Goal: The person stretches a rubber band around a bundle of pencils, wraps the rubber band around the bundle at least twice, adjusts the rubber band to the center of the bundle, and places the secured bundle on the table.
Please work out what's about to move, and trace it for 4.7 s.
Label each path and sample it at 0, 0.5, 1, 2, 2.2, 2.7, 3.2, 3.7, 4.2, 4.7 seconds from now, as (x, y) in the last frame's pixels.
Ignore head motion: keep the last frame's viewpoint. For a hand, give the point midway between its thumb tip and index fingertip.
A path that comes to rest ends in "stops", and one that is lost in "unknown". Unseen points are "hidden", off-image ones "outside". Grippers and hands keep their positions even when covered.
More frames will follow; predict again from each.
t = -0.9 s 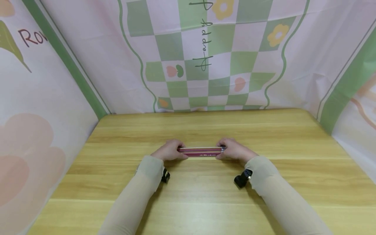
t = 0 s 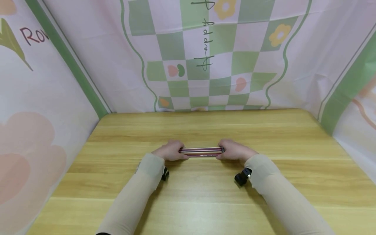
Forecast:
bundle of pencils: (202, 152) (203, 153) (203, 154) (206, 147) stops
left hand: (194, 157) (194, 157) (192, 158) (199, 148) (201, 147) stops
right hand: (225, 155) (225, 156) (225, 157) (227, 147) (231, 145) (229, 146) (228, 147) (236, 147) (247, 148) (249, 155)

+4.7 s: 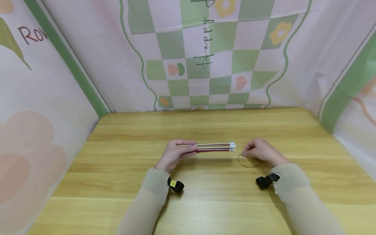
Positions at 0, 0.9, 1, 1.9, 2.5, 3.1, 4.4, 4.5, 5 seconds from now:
bundle of pencils: (206, 148) (206, 145) (206, 145) (206, 144) (206, 145) (209, 143) (208, 139) (208, 138) (207, 143)
rubber band: (248, 159) (231, 140) (231, 140) (225, 140) (222, 142) (223, 141) (227, 135) stops
left hand: (203, 146) (202, 144) (202, 144) (201, 143) (202, 144) (204, 143) (200, 139) (200, 138) (203, 141)
right hand: (250, 154) (241, 135) (242, 136) (228, 140) (225, 144) (225, 143) (237, 132) (237, 133) (231, 134)

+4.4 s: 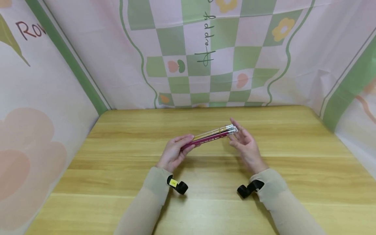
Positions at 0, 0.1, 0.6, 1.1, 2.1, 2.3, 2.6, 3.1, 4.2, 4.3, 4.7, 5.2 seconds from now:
bundle of pencils: (208, 137) (208, 136) (208, 142) (206, 148) (215, 141) (214, 138) (213, 137) (212, 137) (207, 142) stops
rubber band: (228, 133) (229, 133) (231, 134) (228, 141) (225, 136) (224, 134) (228, 131) (232, 130) (224, 141) stops
left hand: (201, 137) (200, 136) (204, 139) (206, 145) (208, 141) (207, 140) (205, 139) (204, 138) (200, 138) stops
right hand: (238, 130) (237, 131) (232, 132) (228, 137) (238, 127) (243, 125) (243, 125) (240, 128) (230, 143) stops

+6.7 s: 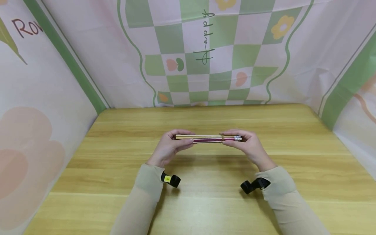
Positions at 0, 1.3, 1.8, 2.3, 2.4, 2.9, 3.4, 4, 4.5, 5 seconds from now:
rubber band: (223, 138) (221, 139) (222, 141) (221, 144) (221, 144) (221, 141) (222, 142) (220, 144) stops
left hand: (200, 138) (202, 136) (205, 137) (208, 139) (209, 140) (206, 137) (207, 138) (209, 139) stops
right hand: (230, 138) (230, 139) (229, 141) (228, 144) (227, 145) (230, 143) (229, 144) (226, 145) (227, 144) (224, 146)

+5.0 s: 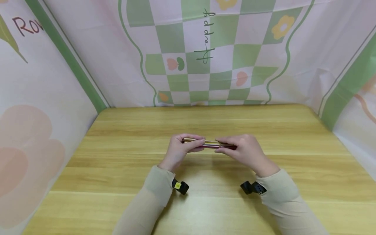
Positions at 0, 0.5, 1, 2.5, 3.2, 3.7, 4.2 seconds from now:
rubber band: (219, 145) (218, 145) (216, 146) (209, 139) (208, 144) (208, 147) (207, 148)
left hand: (211, 140) (213, 142) (213, 141) (201, 133) (195, 140) (196, 143) (196, 145)
right hand: (225, 146) (221, 147) (221, 147) (237, 135) (236, 142) (233, 145) (232, 146)

